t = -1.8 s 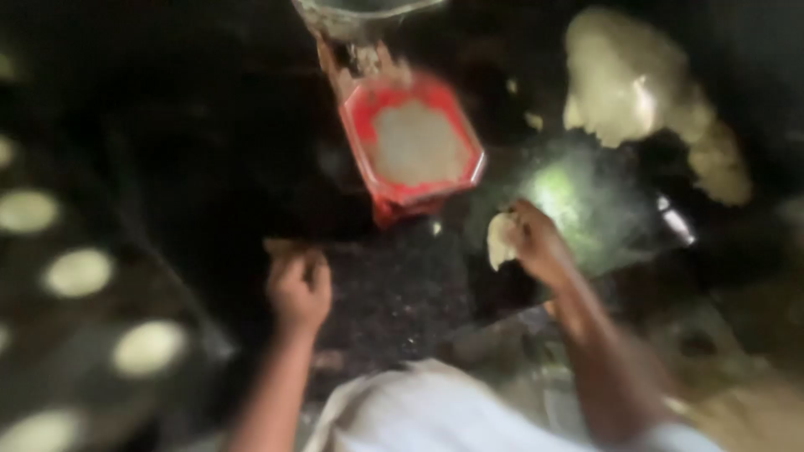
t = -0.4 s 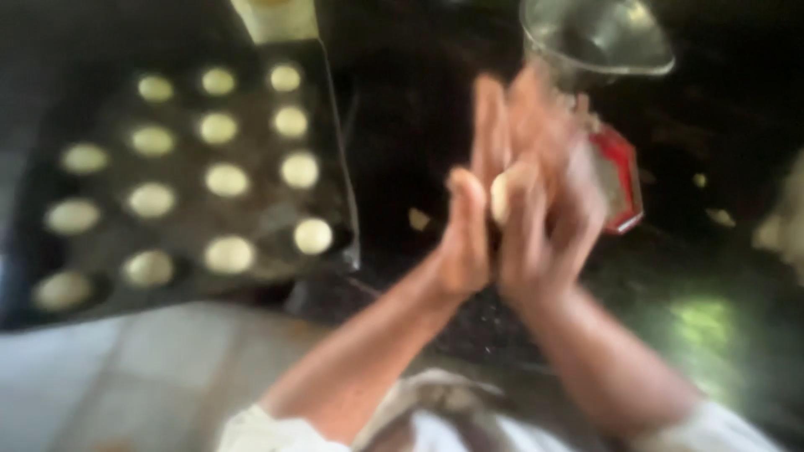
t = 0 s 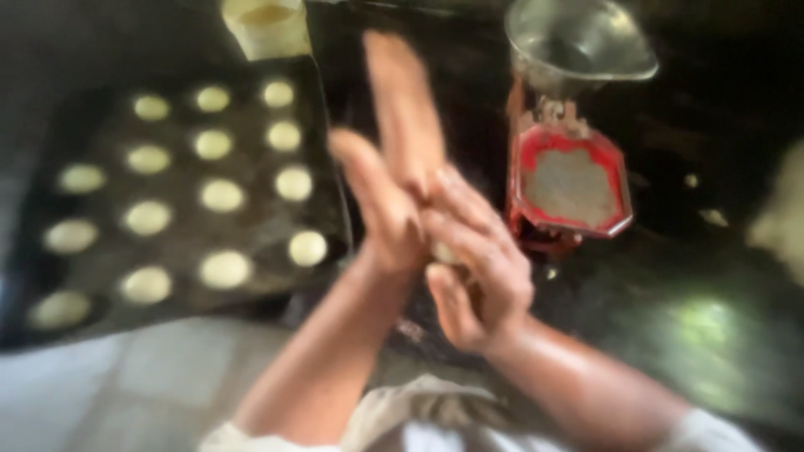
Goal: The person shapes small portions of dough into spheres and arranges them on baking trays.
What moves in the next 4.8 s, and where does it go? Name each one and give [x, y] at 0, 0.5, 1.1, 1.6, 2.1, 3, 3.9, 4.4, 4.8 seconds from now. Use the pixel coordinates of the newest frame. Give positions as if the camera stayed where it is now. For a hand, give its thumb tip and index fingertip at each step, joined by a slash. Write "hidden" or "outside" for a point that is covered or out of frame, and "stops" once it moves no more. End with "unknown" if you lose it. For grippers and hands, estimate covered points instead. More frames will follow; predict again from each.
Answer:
round dough ball: [443, 254] [493, 170] [421, 185] [264, 236] [164, 254] [138, 132] stops
left hand: [353, 162]/[397, 59] [389, 180]/[433, 90] [302, 210]/[344, 109] [95, 256]/[163, 132] outside [69, 418]/[67, 410] [99, 369]/[87, 359] [132, 323]/[113, 306] [137, 330]/[102, 319]
right hand: [452, 225]/[453, 163] [473, 149]/[472, 134] [399, 190]/[402, 150] [233, 289]/[236, 231] [161, 271]/[135, 234] [174, 113]/[173, 99] [184, 146]/[191, 126] [236, 26]/[254, 18] [318, 52]/[341, 27]

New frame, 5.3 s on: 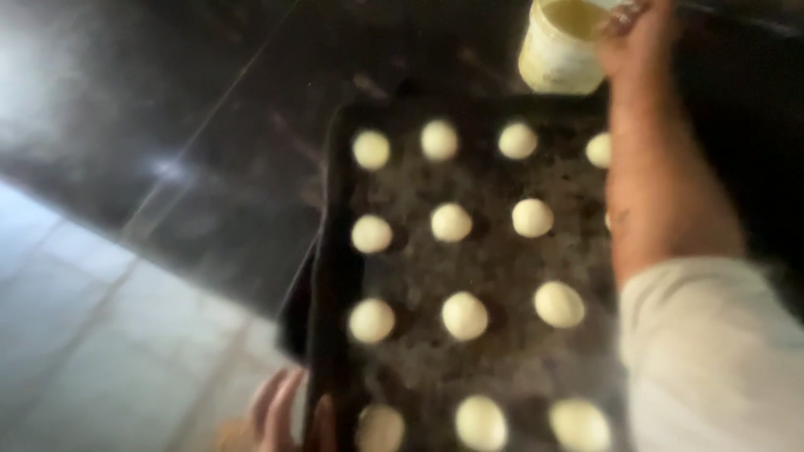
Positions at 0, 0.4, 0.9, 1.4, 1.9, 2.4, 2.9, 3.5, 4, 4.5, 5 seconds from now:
left hand: [320, 394]/[295, 375] [349, 384]/[323, 357] [350, 367]/[327, 338] [292, 364]/[284, 334] [350, 364]/[322, 327] [366, 382]/[332, 343] [360, 383]/[329, 350] [368, 394]/[343, 361] [382, 391]/[358, 361] [385, 397]/[362, 361] [377, 397]/[350, 361]
right hand: outside/[644, 4] [369, 123]/[374, 108] [378, 237]/[379, 206] [408, 307]/[412, 352] [454, 327]/[457, 266] [446, 172]/[460, 144] [495, 108]/[481, 144] [641, 375]/[628, 405] [553, 308]/[574, 248] [547, 218]/[542, 192] [533, 111]/[539, 124]

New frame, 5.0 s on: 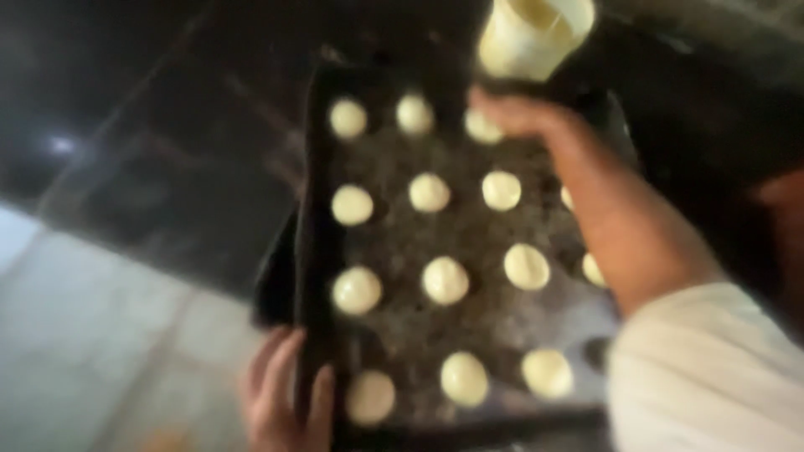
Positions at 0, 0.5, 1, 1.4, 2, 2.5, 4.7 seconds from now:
round dough ball: [348, 118] [348, 118] [348, 118] [348, 118] [348, 118] [348, 118] outside
dark baking tray with dough balls: [472, 239] [472, 239] [472, 239] [472, 239] [472, 239] [466, 252] [196, 366]
left hand: [324, 369]/[296, 334] [307, 376]/[280, 353] [317, 362]/[293, 339] [318, 362]/[299, 334] [335, 353]/[309, 320] [322, 349]/[287, 310] outside
right hand: [475, 94]/[480, 109] [507, 54]/[539, 43] [654, 1]/[637, 36] [622, 92]/[608, 126] [593, 266]/[609, 234] [620, 309]/[618, 342] [409, 275]/[395, 260]

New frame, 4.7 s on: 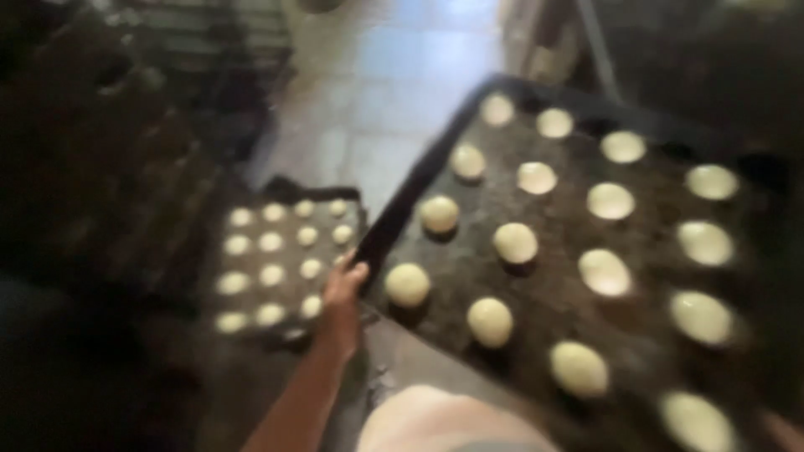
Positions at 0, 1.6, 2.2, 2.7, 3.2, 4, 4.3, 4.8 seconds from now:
empty stained baking tray: hidden outside outside [709, 198] outside outside outside outside
right hand: [746, 389]/[745, 362] outside outside outside outside outside outside unknown

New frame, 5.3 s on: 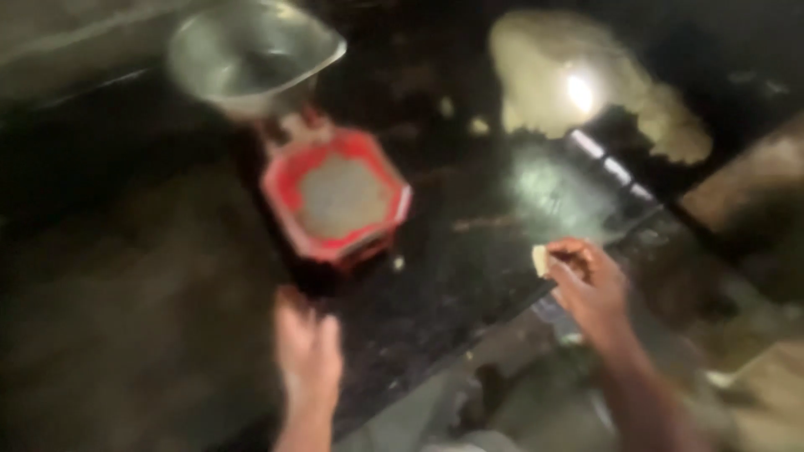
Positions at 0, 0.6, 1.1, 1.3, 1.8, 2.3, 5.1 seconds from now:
red weighing scale with steel bowl: [305, 144] [294, 126] [345, 72] [340, 76] [354, 95] stops
tiny dough scrap: [540, 260] [551, 269] [557, 273] [562, 246] [752, 24] hidden hidden
left hand: [330, 320]/[295, 289] [339, 245]/[329, 234] [367, 184]/[352, 169] [363, 188]/[350, 172] [297, 296]/[255, 275] [231, 406]/[209, 413] unknown
right hand: [552, 266]/[551, 255] [563, 269]/[560, 260] [569, 272]/[562, 264] [578, 237]/[570, 238] [705, 38]/[703, 34] [515, 223]/[513, 216] [625, 201]/[638, 192]

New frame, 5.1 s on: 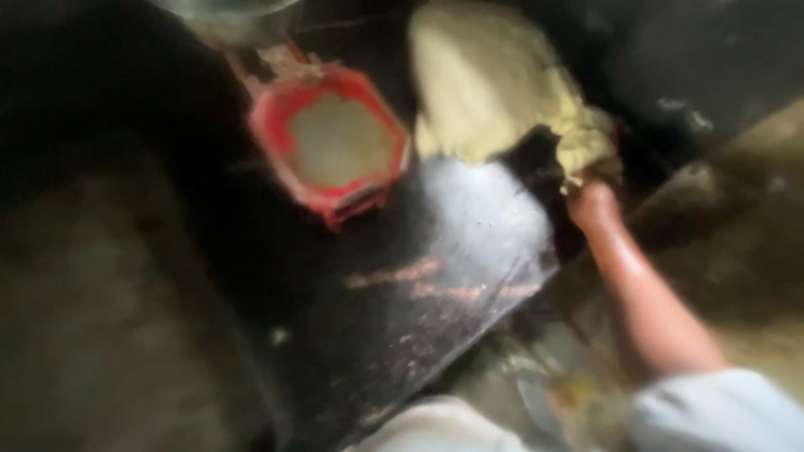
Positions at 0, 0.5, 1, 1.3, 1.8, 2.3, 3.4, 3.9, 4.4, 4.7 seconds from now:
long torn strip of dough: [580, 178] [488, 276] [406, 262] [371, 307] [534, 395] [440, 103] [415, 324] hidden hidden hidden
oblong dough portion: hidden hidden hidden hidden hidden [358, 321] [351, 141] [324, 136] stops
small dough lump with a tail: hidden hidden hidden hidden [318, 336] [318, 336] [318, 336] [318, 336] [300, 326] [423, 239]
right hand: [568, 206]/[580, 197] [486, 245]/[483, 247] [427, 320]/[425, 314] [381, 365]/[378, 350] [640, 306]/[558, 356] [463, 112]/[453, 94] [434, 282]/[427, 284] [519, 197]/[534, 174] [359, 320]/[339, 304] [454, 221]/[448, 197]

